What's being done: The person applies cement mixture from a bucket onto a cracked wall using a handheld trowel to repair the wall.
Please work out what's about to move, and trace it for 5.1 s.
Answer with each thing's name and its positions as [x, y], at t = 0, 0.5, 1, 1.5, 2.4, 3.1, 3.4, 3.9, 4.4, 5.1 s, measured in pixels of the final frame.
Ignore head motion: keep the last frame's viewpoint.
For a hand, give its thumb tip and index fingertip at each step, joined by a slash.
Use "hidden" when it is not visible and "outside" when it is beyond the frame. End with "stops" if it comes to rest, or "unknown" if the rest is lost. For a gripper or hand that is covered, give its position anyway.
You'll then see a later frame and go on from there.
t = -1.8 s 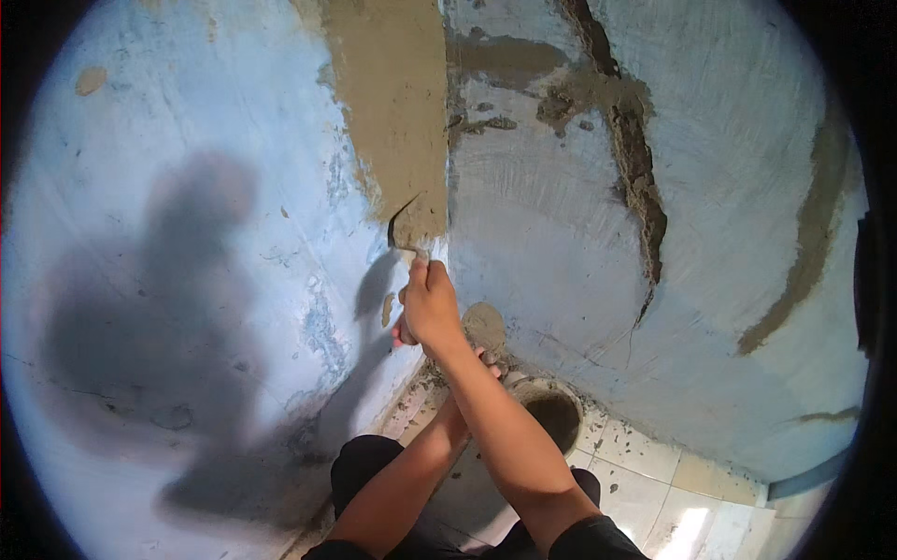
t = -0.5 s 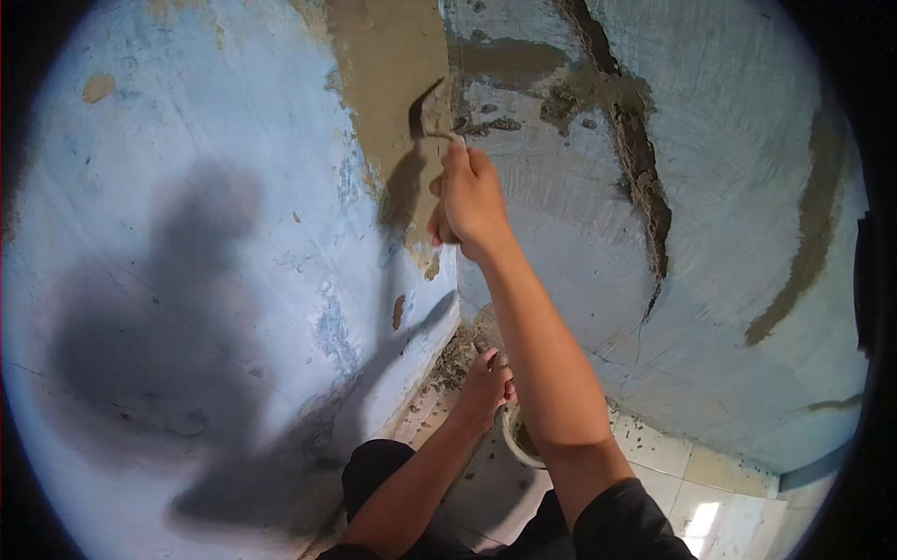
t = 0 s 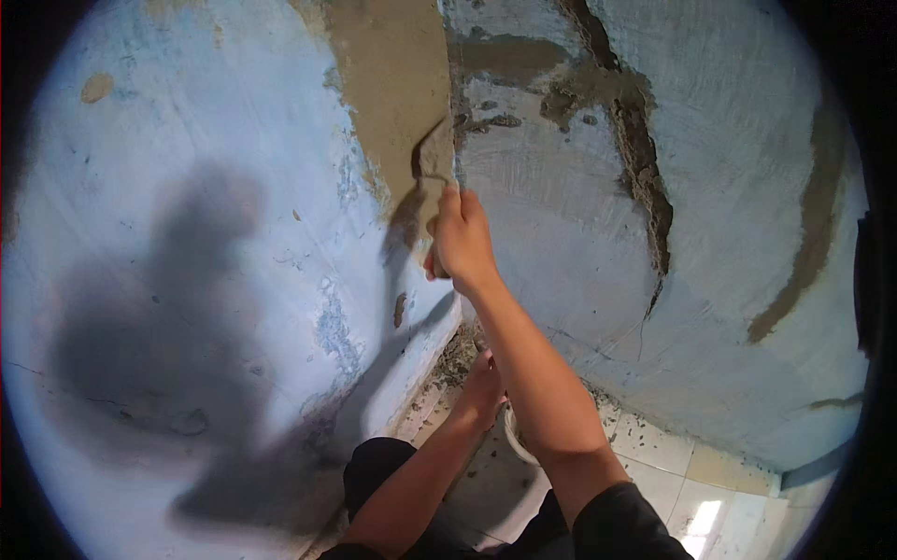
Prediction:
small pointed trowel: [436, 157] [430, 155] [431, 156] [423, 199] [434, 187] [407, 230] [377, 250] [410, 213] [558, 312] [560, 391]
large oval-bladed trowel: [478, 336] [475, 336] [478, 338] [500, 333] [508, 334] [480, 337] [479, 341] [475, 338] [491, 321] [565, 368]
left hand: [513, 357]/[514, 353] [510, 362]/[509, 358] [511, 359]/[513, 358] [507, 371]/[516, 366] [507, 374]/[513, 364] [493, 372]/[480, 358] [496, 366]/[480, 359] [494, 365]/[489, 359] [493, 369]/[490, 365] [520, 410]/[521, 412]
right hand: [450, 192]/[440, 214] [445, 191]/[433, 212] [443, 190]/[435, 210] [433, 238]/[428, 255] [434, 230]/[429, 250] [418, 274]/[416, 295] [396, 287]/[395, 306] [424, 258]/[424, 276] [548, 362]/[547, 357] [568, 410]/[575, 397]

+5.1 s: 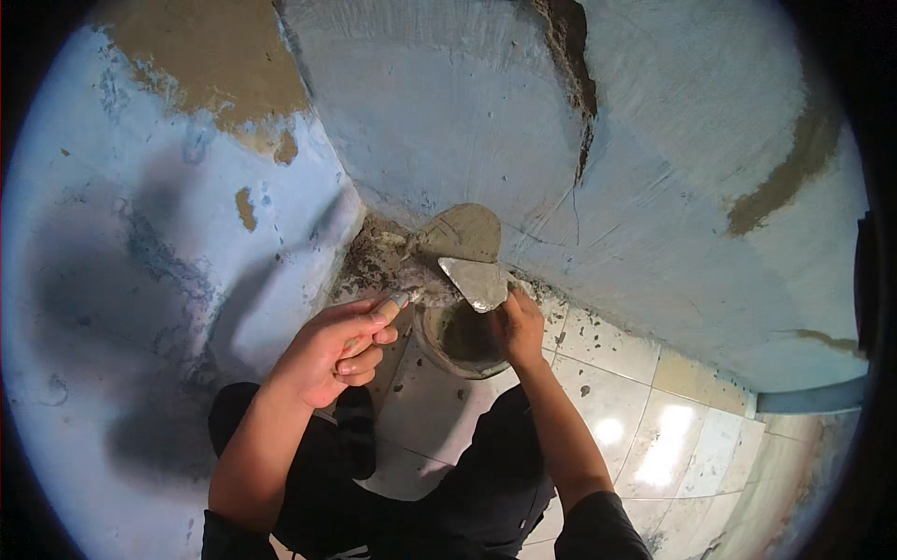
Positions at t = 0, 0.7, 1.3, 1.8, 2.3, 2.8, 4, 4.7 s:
small pointed trowel: [478, 286] [520, 239] [513, 262] [550, 248] [548, 271] [550, 266] [521, 286] [532, 273]
large oval-bladed trowel: [446, 255] [440, 240] [445, 241] [477, 275] [483, 292] [483, 261] hidden [469, 296]
left hand: [382, 320]/[386, 322] [366, 316]/[374, 316] [359, 318]/[383, 305] [367, 342]/[403, 330] [374, 361]/[410, 346] [365, 349]/[397, 331] unknown
right hand: [492, 311]/[498, 293] [546, 294]/[529, 292] [529, 305]/[525, 309] [526, 275]/[531, 259] [525, 279]/[528, 258] [529, 297]/[530, 292] [526, 337]/[521, 332] [538, 328]/[528, 321]

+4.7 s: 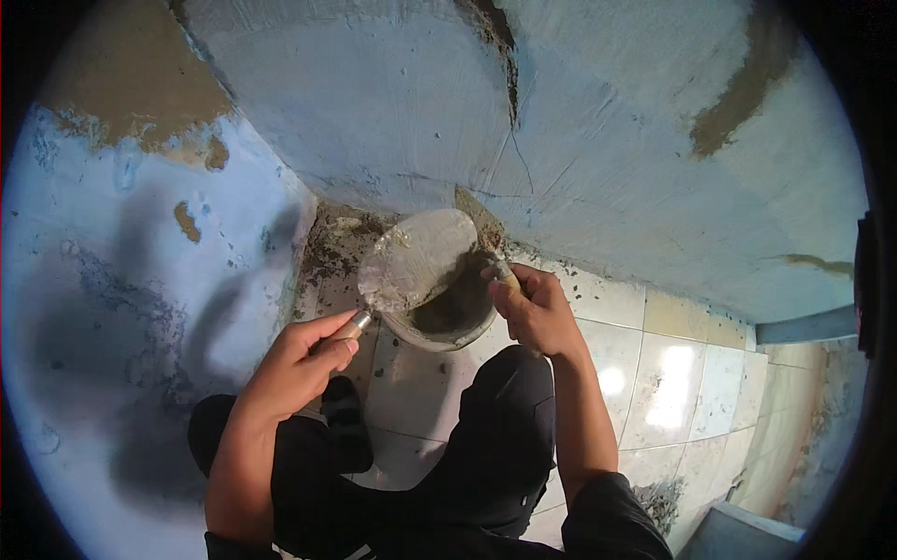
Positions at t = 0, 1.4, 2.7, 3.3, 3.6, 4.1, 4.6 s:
small pointed trowel: [482, 227] [491, 225] [450, 277] [434, 301] [518, 213] [491, 183] [455, 218]
large oval-bladed trowel: [415, 262] [413, 293] [388, 250] [403, 251] [382, 225] [383, 232] [389, 235]
left hand: [355, 345]/[361, 315] [346, 361]/[357, 334] [336, 340]/[340, 302] [339, 334]/[347, 302] [318, 313]/[331, 290] [321, 316]/[332, 287] [324, 319]/[336, 288]
right hand: [497, 284]/[488, 279] [511, 280]/[502, 280] [476, 325]/[481, 329] [460, 326]/[470, 322] [529, 273]/[541, 261] [540, 228]/[548, 207] [532, 233]/[536, 217]

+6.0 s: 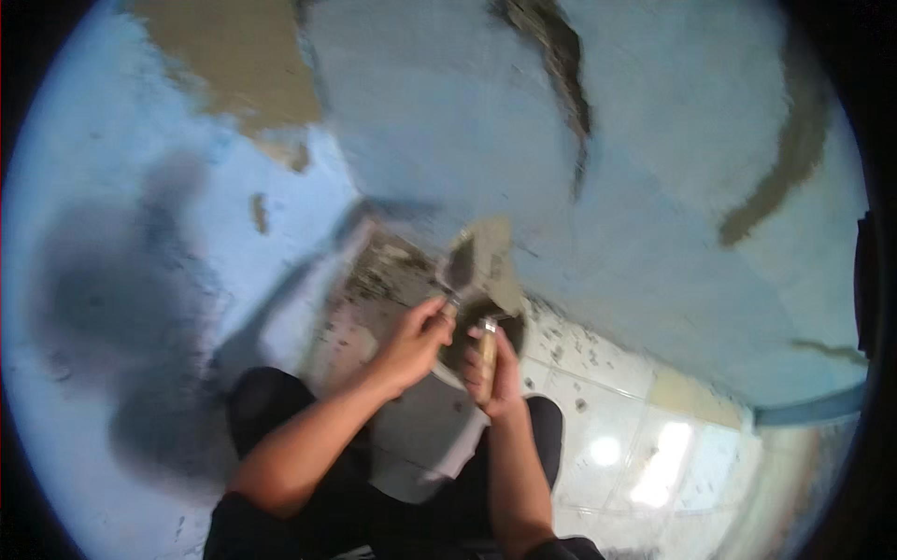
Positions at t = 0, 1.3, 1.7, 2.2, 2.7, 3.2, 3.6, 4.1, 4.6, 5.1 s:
small pointed trowel: [502, 286] [291, 33] [267, 28] [239, 43] [240, 35] [268, 20] [281, 77] [240, 91] [246, 55] [256, 45]
large oval-bladed trowel: [469, 260] [396, 243] [391, 241] [404, 219] [417, 219] [408, 243] [421, 225] [404, 218] [406, 215] [430, 213]
left hand: [452, 316]/[454, 299] [426, 268]/[430, 272] [421, 260]/[430, 258] [422, 274]/[433, 265] [425, 287]/[434, 274] [437, 264]/[448, 260] [435, 277]/[446, 269] [440, 280]/[447, 269] [424, 269]/[438, 265] [441, 277]/[444, 277]
right hand: [504, 329]/[478, 333] [321, 66]/[327, 76] [286, 65]/[307, 60] [266, 81]/[287, 76] [248, 84]/[264, 97] [286, 67]/[299, 79] [295, 118]/[311, 130] [267, 124]/[287, 124] [261, 99]/[281, 102] [267, 89]/[288, 87]

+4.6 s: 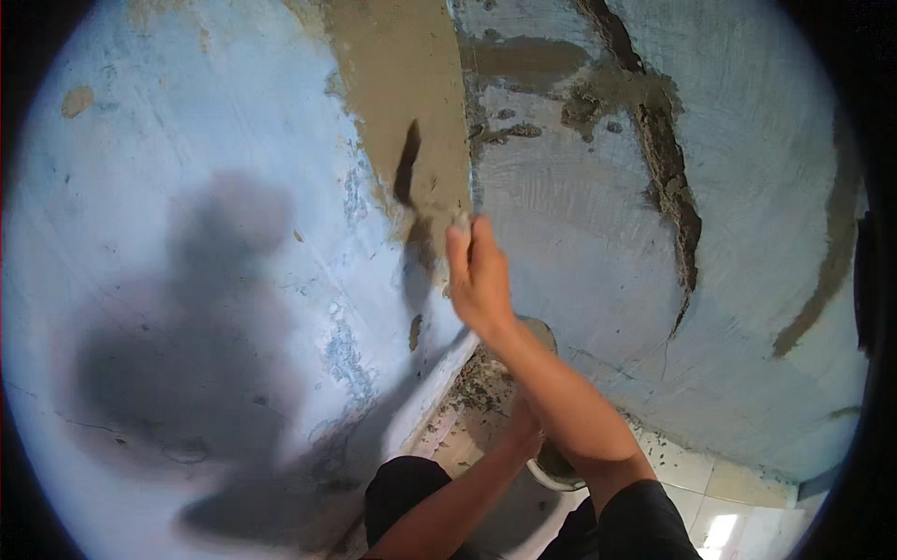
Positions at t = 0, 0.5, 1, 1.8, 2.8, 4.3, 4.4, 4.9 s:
small pointed trowel: [426, 179] [433, 170] [423, 173] [430, 228] [405, 255] [415, 174] [384, 221] [407, 222]
large oval-bladed trowel: [535, 343] [555, 343] [554, 347] [550, 356] [545, 358] [549, 367] [553, 355] [528, 356]
left hand: [550, 391]/[558, 387] [561, 397]/[561, 397] [563, 394]/[566, 404] [560, 398]/[559, 403] [556, 395]/[556, 399] [563, 398]/[562, 405] [562, 398]/[562, 408] [531, 403]/[534, 409]
right hand: [446, 233]/[457, 237] [448, 223]/[461, 221] [448, 229]/[460, 230] [454, 268]/[461, 261] [439, 288]/[447, 282] [439, 234]/[453, 233] [427, 257]/[442, 252] [436, 264]/[447, 264]

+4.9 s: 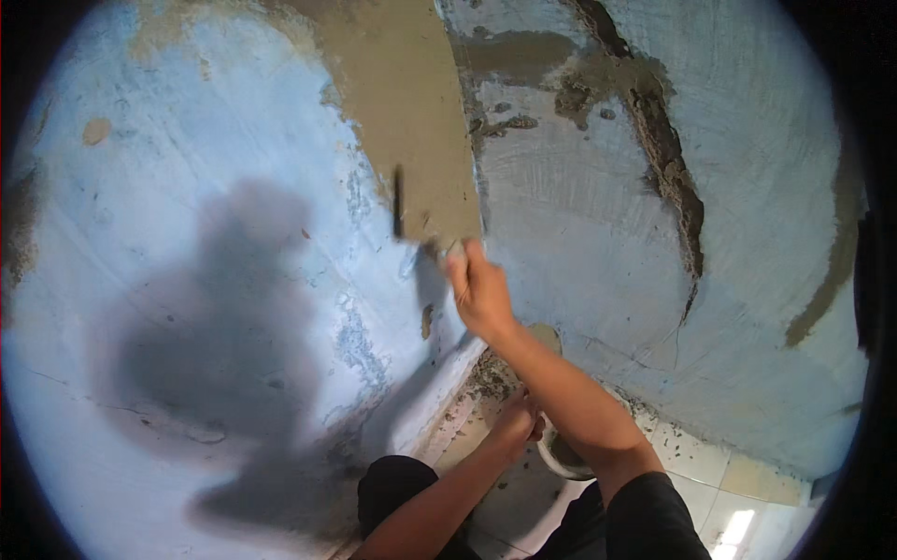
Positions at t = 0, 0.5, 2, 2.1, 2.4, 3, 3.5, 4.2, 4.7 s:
small pointed trowel: [418, 216] [422, 155] [461, 133] [445, 164] [453, 145] [465, 132] [522, 287] [600, 384] [632, 403]
large oval-bladed trowel: [541, 344] [520, 367] [542, 353] [537, 357] [543, 355] [546, 351] [527, 343] [588, 376] [586, 358]
left hand: [544, 391]/[546, 397] [523, 407]/[525, 411] [542, 395]/[542, 402] [541, 397]/[540, 404] [544, 395]/[545, 400] [542, 394]/[545, 399] [520, 392]/[524, 393] [538, 424]/[551, 421] [529, 421]/[548, 410]
right hand: [446, 255]/[457, 255] [439, 208]/[451, 213] [482, 176]/[491, 193] [474, 192]/[484, 207] [482, 178]/[493, 195] [486, 173]/[497, 187] [558, 334]/[560, 330] [599, 410]/[607, 399] [622, 428]/[629, 418]

